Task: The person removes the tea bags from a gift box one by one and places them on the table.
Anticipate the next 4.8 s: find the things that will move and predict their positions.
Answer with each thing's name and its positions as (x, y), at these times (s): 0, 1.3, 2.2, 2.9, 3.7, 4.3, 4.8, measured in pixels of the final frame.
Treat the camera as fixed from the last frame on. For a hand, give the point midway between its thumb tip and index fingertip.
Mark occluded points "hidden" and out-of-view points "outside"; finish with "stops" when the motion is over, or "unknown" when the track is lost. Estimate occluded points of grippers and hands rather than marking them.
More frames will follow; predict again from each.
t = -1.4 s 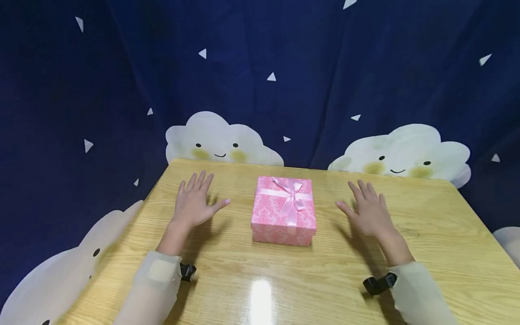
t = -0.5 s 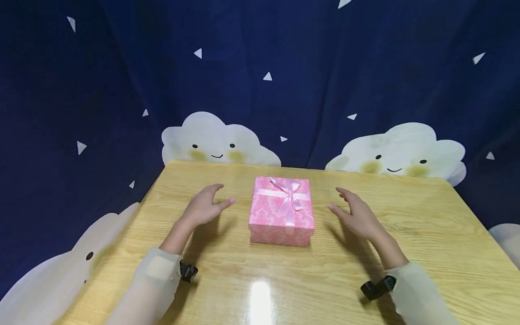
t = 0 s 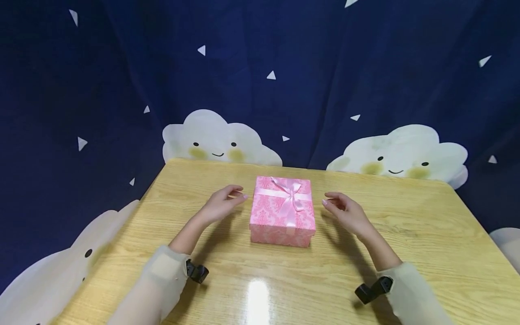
left hand: (247, 192) (257, 198) stops
right hand: (326, 198) (314, 207) stops

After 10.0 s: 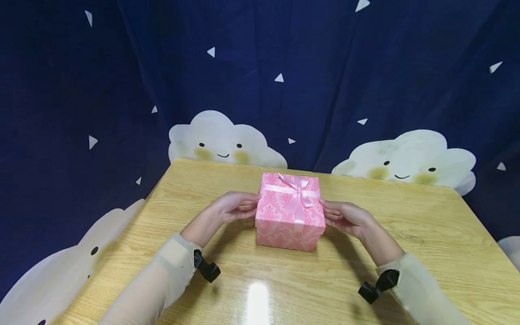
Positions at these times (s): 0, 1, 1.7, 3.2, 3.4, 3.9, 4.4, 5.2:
pink gift box lid with ribbon bow: (291, 200) (292, 196) (288, 196) (251, 190) (245, 189) (229, 186) (212, 185) (199, 193)
left hand: (261, 198) (262, 193) (256, 194) (223, 187) (218, 185) (203, 183) (187, 181) (181, 189)
right hand: (321, 203) (323, 200) (319, 197) (287, 188) (281, 188) (265, 187) (249, 187) (229, 197)

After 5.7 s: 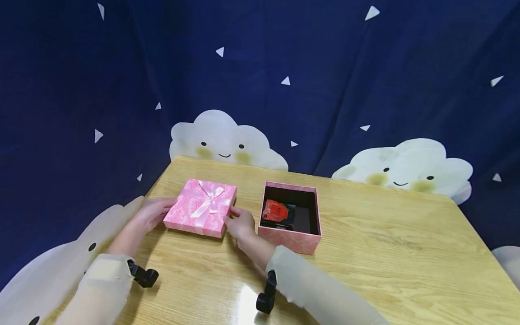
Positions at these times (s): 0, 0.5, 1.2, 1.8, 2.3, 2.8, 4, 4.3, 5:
left hand: (181, 200) (185, 207) (197, 193) (230, 193) (253, 198) (264, 202) stops
right hand: (229, 212) (228, 218) (227, 214) (260, 226) (285, 220) (297, 210) (290, 198) (292, 199) (289, 204)

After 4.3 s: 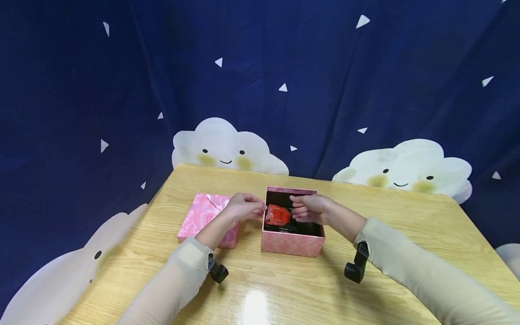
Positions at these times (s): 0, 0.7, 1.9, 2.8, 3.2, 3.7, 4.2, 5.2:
red and black tea bag: (281, 216) (279, 215) (277, 209) (298, 197) (314, 199) (329, 199) (336, 198) (339, 201)
right hand: (292, 202) (290, 207) (288, 202) (311, 196) (327, 197) (342, 200) (350, 198) (351, 202)

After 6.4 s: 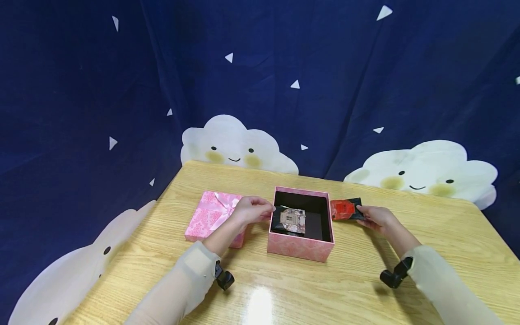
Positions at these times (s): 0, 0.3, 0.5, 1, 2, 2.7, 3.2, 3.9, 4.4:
red and black tea bag: (347, 209) (346, 210) (348, 212) (347, 214) (343, 220) stops
right hand: (357, 208) (357, 210) (362, 213) (363, 216) (361, 209) (337, 196) (325, 194) (307, 199) (298, 203)

